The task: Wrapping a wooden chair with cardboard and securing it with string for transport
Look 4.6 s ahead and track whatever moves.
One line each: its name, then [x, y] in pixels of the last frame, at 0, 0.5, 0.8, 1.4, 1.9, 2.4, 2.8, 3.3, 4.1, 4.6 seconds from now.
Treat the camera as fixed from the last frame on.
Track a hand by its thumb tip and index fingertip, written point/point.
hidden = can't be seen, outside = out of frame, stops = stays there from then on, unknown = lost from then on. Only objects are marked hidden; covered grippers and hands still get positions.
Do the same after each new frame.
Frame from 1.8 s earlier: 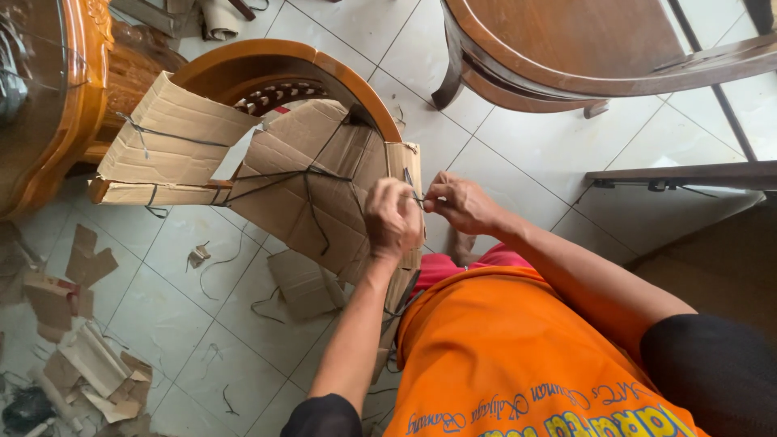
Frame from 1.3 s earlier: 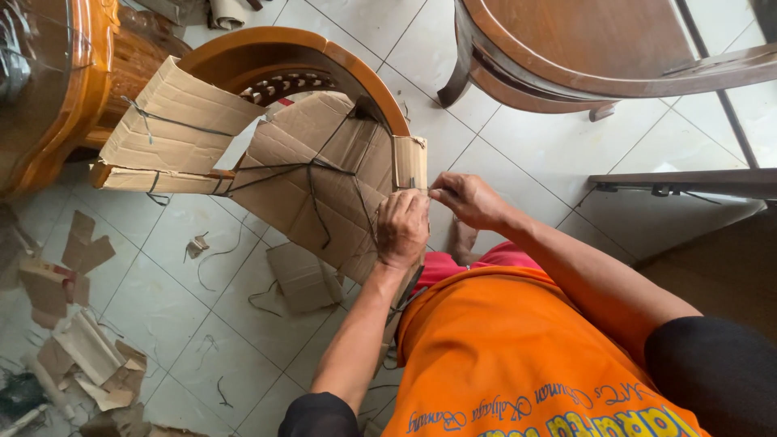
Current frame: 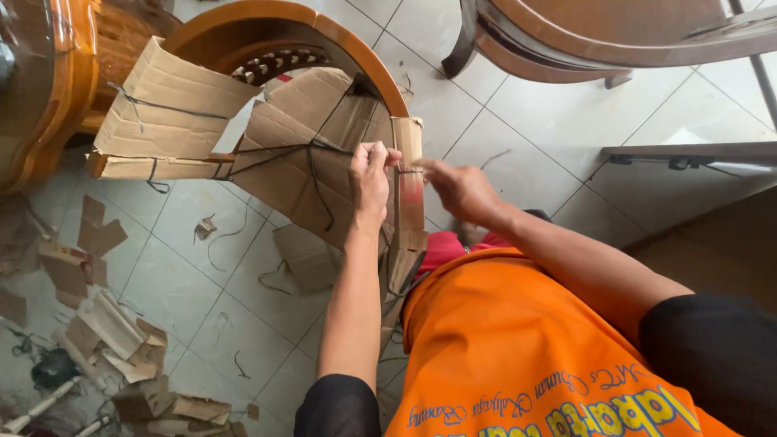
piece of black plastic string: [408, 170] [395, 170] [401, 171] [404, 170] [405, 172] [414, 170] [419, 177] [419, 178] [425, 182] [439, 185]
left hand: [381, 147]/[387, 154] [353, 161]/[339, 157] [401, 174]/[396, 172] [404, 169]/[402, 169] [409, 171]/[403, 175] [408, 170]/[406, 175] [409, 164]/[408, 167] [407, 178]/[401, 181] [415, 167]/[418, 173] [434, 172]/[432, 173]
right hand: [432, 181]/[419, 165] [437, 192]/[411, 175] [436, 191]/[410, 176] [436, 188]/[418, 183] [437, 187]/[416, 178] [435, 185]/[419, 171] [431, 182]/[438, 189] [430, 182]/[438, 196] [436, 184]/[440, 193] [449, 198]/[454, 202]

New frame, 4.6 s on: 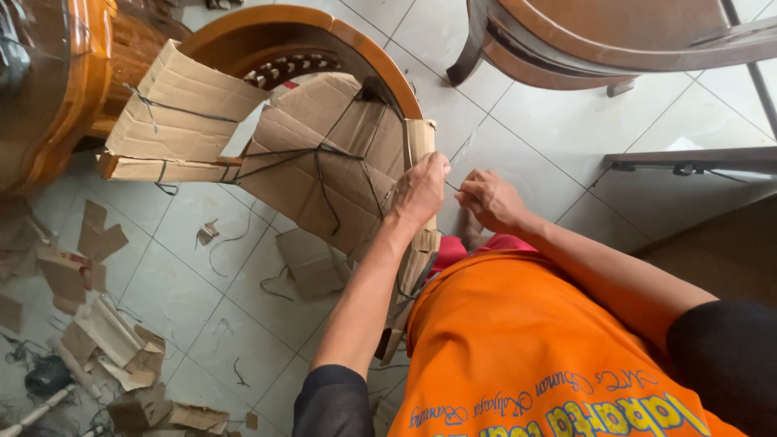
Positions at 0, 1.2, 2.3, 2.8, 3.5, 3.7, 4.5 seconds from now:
piece of black plastic string: [450, 185] [441, 172] [438, 169] [435, 173] [440, 177] stops
left hand: [446, 171]/[444, 172] [438, 165]/[440, 174] [433, 179]/[425, 159] [432, 179]/[422, 160] [429, 178]/[434, 174] [436, 186]/[436, 173] [433, 184]/[435, 182]
right hand: [460, 198]/[465, 202] [441, 174]/[443, 163] [446, 170]/[443, 163] [440, 180]/[433, 172] [445, 180]/[439, 182] stops

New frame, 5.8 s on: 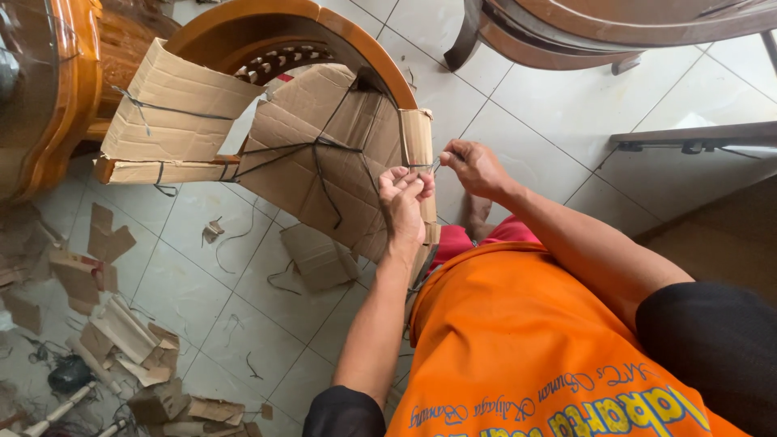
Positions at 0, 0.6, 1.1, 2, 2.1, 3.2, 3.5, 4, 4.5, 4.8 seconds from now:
round-backed wooden chair wrapped in cardboard: [310, 137] [310, 137] [310, 137] [259, 188] [258, 189] [227, 194] [249, 150] [201, 142] [153, 126] [77, 112]
left hand: [419, 181]/[404, 172] [416, 184]/[400, 167] [395, 192]/[376, 177] [337, 318]/[338, 300] [324, 328]/[327, 314] [277, 324]/[283, 316] [220, 262]/[230, 253] [108, 182]/[72, 169] [124, 149]/[112, 141] [121, 161]/[111, 142]
right hand: [441, 154]/[442, 161] [444, 157]/[444, 163] [451, 145]/[451, 148] [410, 194]/[427, 175] [410, 196]/[426, 179] [391, 199]/[393, 193] [413, 183]/[431, 161] [443, 177]/[454, 175] [346, 198]/[370, 179] [210, 185]/[219, 160]

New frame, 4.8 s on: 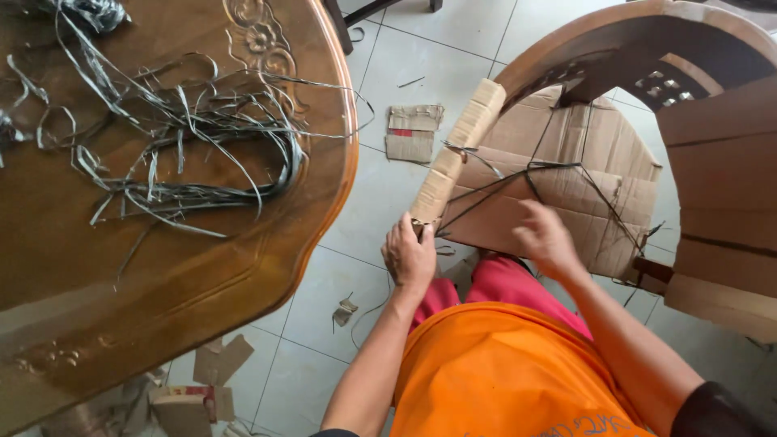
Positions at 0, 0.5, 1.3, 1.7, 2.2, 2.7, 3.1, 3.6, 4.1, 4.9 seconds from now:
round-backed wooden chair wrapped in cardboard: [546, 155] [532, 159] [568, 179] [641, 185] stops
creased cardboard sheet with pale flap: [477, 294] [477, 294] [477, 294] [477, 294] [477, 294] [477, 294] [477, 294] [490, 295] [542, 339] [528, 328]
left hand: [430, 229]/[408, 214] [424, 241]/[408, 216] [410, 235]/[392, 212] [418, 295]/[392, 274] [395, 398]/[388, 394] [394, 424]/[381, 395] [401, 383]/[390, 366] [388, 373]/[384, 359] [391, 389]/[388, 370] [451, 309]/[451, 294]
right hand: [521, 231]/[526, 201] [516, 264]/[516, 246] [531, 332]/[530, 321] [546, 406]/[545, 393] [506, 413]/[505, 399] [469, 411]/[478, 405] [448, 340]/[445, 338] [464, 315]/[454, 314] [524, 364]/[521, 353] [593, 360]/[580, 335]

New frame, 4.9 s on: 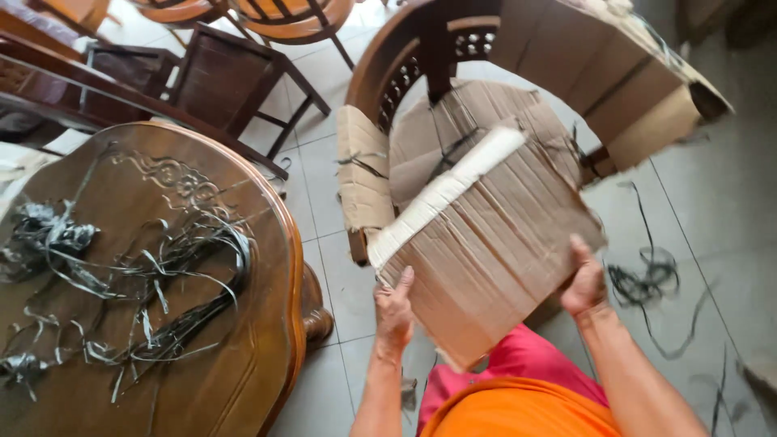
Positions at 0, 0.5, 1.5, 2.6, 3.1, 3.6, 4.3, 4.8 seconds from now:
creased cardboard sheet with pale flap: [488, 243] [448, 151] [382, 85] [412, 76] [419, 99] [421, 114] [395, 92] [406, 89]
left hand: [408, 266]/[404, 256] [331, 120]/[346, 120] [357, 84]/[353, 87] [350, 58]/[372, 58] [340, 79]/[329, 58] [379, 96]/[353, 78] [372, 107]/[351, 91] [364, 81]/[356, 89]
right hand: [576, 239]/[557, 232] [520, 166]/[517, 157] [448, 173]/[442, 179] [459, 101]/[457, 98] [470, 145]/[471, 141] [450, 164]/[453, 167] [431, 147]/[437, 155] [430, 71]/[442, 100]

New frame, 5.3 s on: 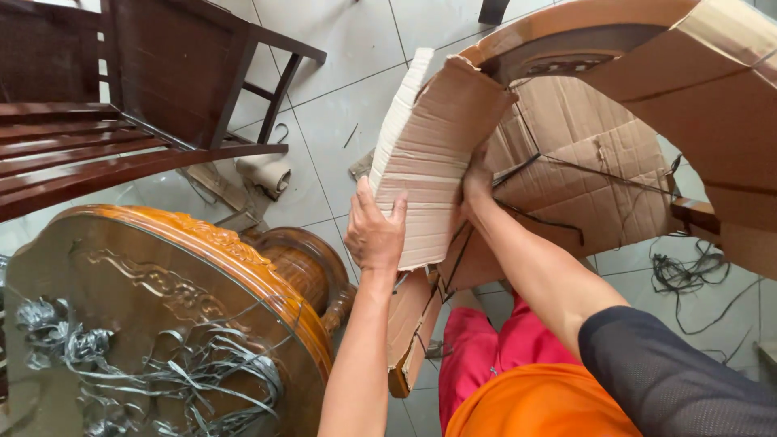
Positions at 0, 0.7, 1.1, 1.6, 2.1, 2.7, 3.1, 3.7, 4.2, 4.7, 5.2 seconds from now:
creased cardboard sheet with pale flap: [431, 158] [424, 137] [425, 132] [419, 156] [423, 154] [423, 148] [421, 153] [421, 155] [413, 159] [407, 177] [400, 183]
left hand: [403, 198]/[366, 181] [403, 195]/[373, 162] [405, 186]/[381, 170] [405, 219]/[358, 185] [408, 208]/[369, 179] [401, 197]/[374, 192] [403, 196]/[376, 189] [399, 200]/[381, 202] [409, 193]/[385, 189] [412, 209]/[356, 193] [317, 345]/[315, 345]
right hand: [477, 135]/[466, 148] [446, 142]/[451, 140] [437, 163]/[439, 135] [430, 110]/[423, 92] [441, 106]/[434, 83] [441, 102]/[431, 80] [440, 108]/[433, 80] [448, 113]/[438, 73] [456, 137]/[407, 80] [441, 182]/[401, 132] [376, 284]/[357, 285]

